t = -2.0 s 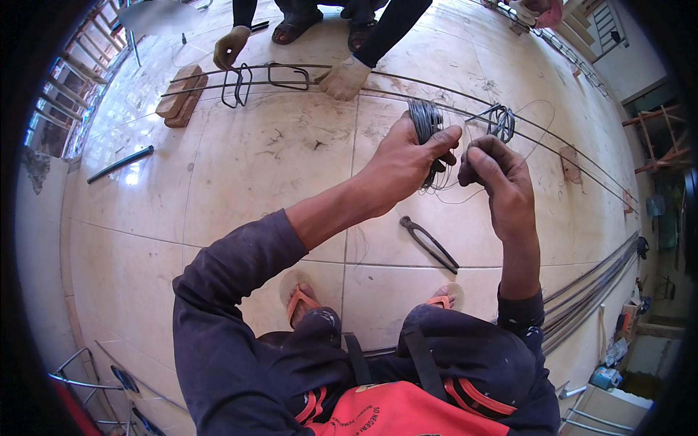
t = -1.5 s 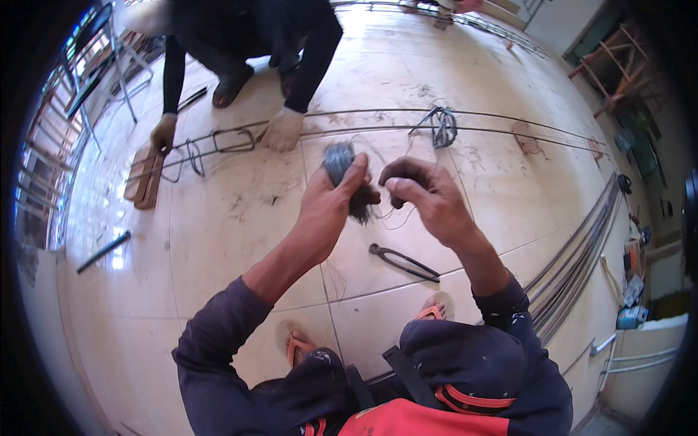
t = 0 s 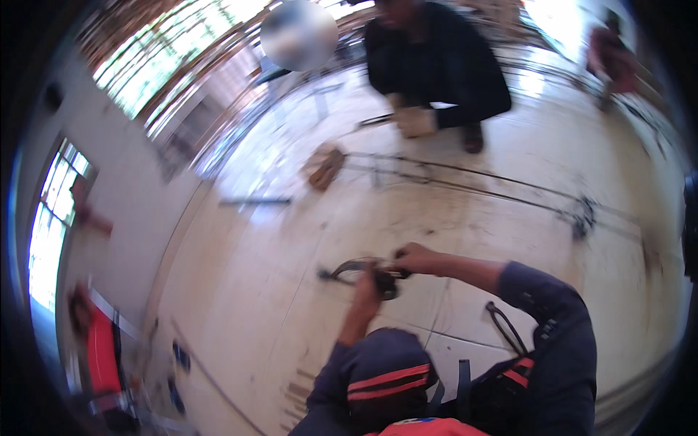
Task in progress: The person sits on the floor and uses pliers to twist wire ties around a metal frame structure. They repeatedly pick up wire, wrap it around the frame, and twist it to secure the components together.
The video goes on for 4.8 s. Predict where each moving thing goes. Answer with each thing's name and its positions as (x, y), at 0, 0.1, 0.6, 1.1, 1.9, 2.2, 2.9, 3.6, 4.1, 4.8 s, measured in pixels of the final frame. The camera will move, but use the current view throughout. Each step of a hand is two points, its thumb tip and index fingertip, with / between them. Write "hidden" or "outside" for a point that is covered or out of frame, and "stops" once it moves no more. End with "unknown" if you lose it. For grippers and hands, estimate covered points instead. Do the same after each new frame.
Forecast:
looped bundle of dark tie wire: (360, 270) (354, 284) (365, 279) (368, 284) (349, 293) (349, 291) (346, 290) (341, 288) (337, 285) (326, 276)
left hand: (368, 260)/(384, 266) (390, 281)/(399, 284) (404, 260)/(418, 271) (380, 269)/(409, 273) (336, 286)/(361, 281) (337, 285)/(363, 282) (335, 287)/(360, 282) (340, 289)/(362, 286) (335, 288)/(357, 284) (323, 277)/(344, 272)
right hand: (385, 268)/(398, 273) (396, 288)/(406, 290) (413, 254)/(413, 262) (406, 242)/(402, 268) (362, 270)/(369, 283) (358, 273)/(370, 290) (368, 286)/(372, 288) (371, 296)/(376, 299) (363, 300)/(371, 301) (360, 290)/(374, 296)

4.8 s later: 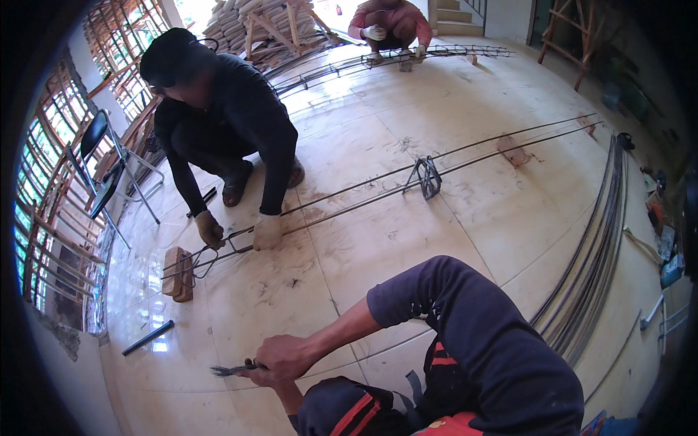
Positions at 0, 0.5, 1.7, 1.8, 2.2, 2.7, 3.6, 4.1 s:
looped bundle of dark tie wire: (240, 370) (248, 363) (239, 394) (249, 393) (267, 392) stops
thin length of tie wire strands: hidden hidden (381, 234) (372, 235) (346, 275) (288, 352) (240, 363) (252, 355)
left hand: (235, 375)/(248, 358) (233, 368)/(246, 351) (228, 378)/(243, 373) (240, 373)/(255, 372) (283, 362)/(286, 369) (221, 344)/(247, 330) (144, 358)/(152, 337) (159, 367)/(164, 338)
right hand: (259, 376)/(276, 371) (284, 357)/(296, 353) (416, 222)/(432, 245) (407, 224)/(418, 249) (373, 259)/(383, 284) (301, 360)/(306, 352) (336, 347)/(334, 344) (352, 345)/(350, 345)

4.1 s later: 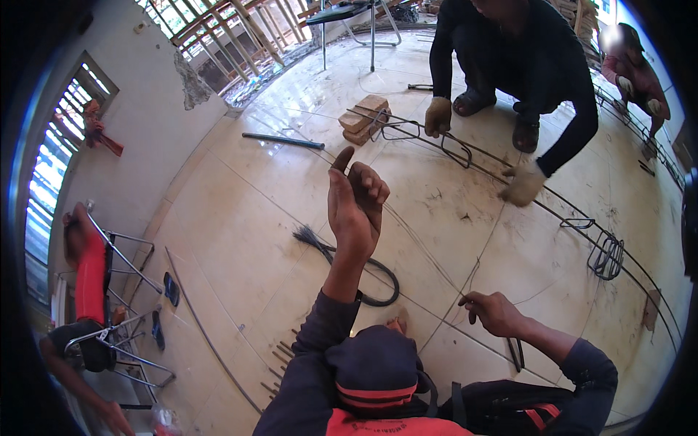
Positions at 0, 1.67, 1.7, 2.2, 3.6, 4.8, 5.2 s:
thin length of tie wire strands: (412, 238) (477, 243) (477, 243) (483, 278) (439, 270) (374, 293) (418, 255)
left hand: (325, 167)/(356, 149) (458, 223)/(473, 212) (458, 223)/(474, 211) (451, 206)/(462, 208) (367, 152)/(392, 143) (276, 169)/(288, 172) (322, 184)/(336, 187)
right hand: (469, 308)/(464, 305) (504, 186)/(490, 154) (502, 187)/(487, 157) (485, 203)/(478, 180) (432, 233)/(422, 216) (450, 369)/(437, 368) (521, 239)/(513, 235)

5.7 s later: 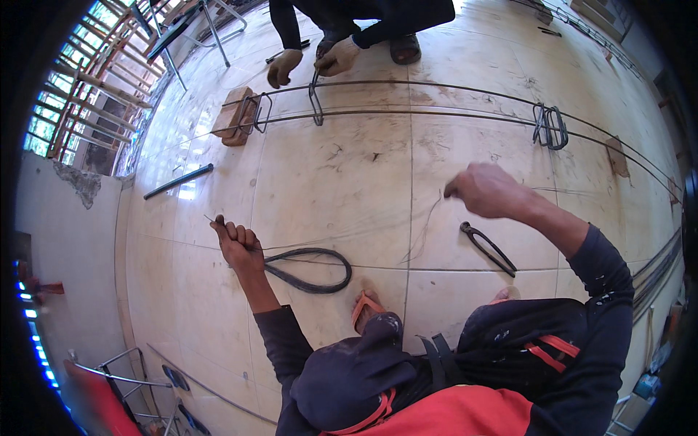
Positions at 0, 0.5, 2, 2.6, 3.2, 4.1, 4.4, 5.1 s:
thin length of tie wire strands: (344, 234) (338, 231) (320, 280) (325, 281) (319, 283) (345, 222) (329, 293) (313, 270)
left hand: (209, 223)/(222, 215) (231, 226)/(242, 220) (250, 220)/(263, 218) (222, 222)/(233, 214) (222, 224)/(232, 217) (237, 217)/(246, 212) (221, 220)/(233, 217) (229, 232)/(237, 227)
right hand: (464, 194)/(452, 195) (422, 204)/(410, 202) (391, 267)/(386, 263) (457, 313)/(450, 317) (458, 341)/(445, 338) (438, 137)/(431, 136) (423, 354)/(420, 349) (384, 247)/(377, 255)

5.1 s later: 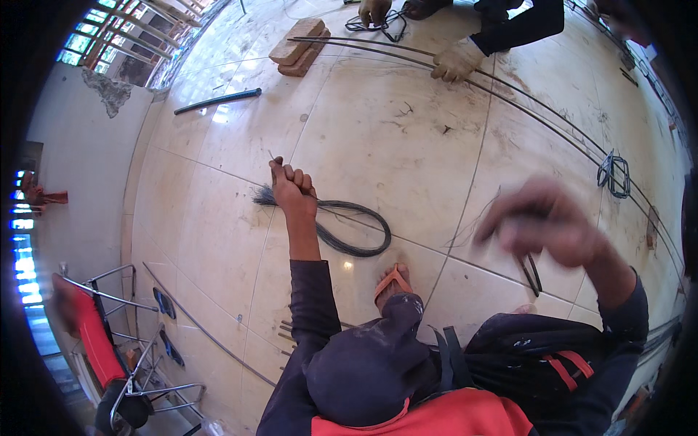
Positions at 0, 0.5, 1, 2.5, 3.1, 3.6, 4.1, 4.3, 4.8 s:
thin length of tie wire strands: (373, 231) (354, 259) (372, 256) (418, 201) (399, 192) (390, 232) (374, 262) (407, 245) (425, 218)
left hand: (271, 161)/(282, 158) (273, 162)/(285, 160) (307, 148)/(318, 148) (310, 140)/(325, 136) (299, 157)/(302, 152) (295, 169)/(304, 165) (331, 164)/(341, 161) (344, 167)/(354, 163) (353, 193)/(355, 201)
right hand: (496, 238)/(476, 242) (467, 298)/(450, 297) (471, 356)/(463, 350) (533, 170)/(527, 169) (532, 161)/(527, 158) (494, 188)/(479, 170) (468, 305)/(463, 294) (513, 234)/(506, 218) (517, 159)/(523, 158)

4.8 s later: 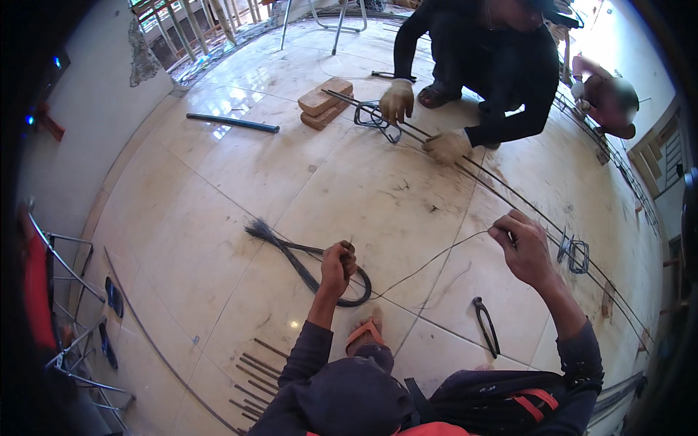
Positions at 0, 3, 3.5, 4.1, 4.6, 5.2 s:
thin length of tie wire strands: (409, 276) hidden hidden (430, 254) (409, 282) (437, 263)
left hand: (343, 246)/(344, 254) (328, 220)/(330, 218) (345, 210)/(351, 213) (363, 209)/(368, 205) (364, 213)/(370, 211) (384, 228)/(385, 226)
right hand: (493, 233)/(497, 233) (457, 319)/(462, 313) (491, 240)/(488, 237) (509, 254)/(506, 253) (482, 316)/(478, 312) (487, 288)/(479, 284)

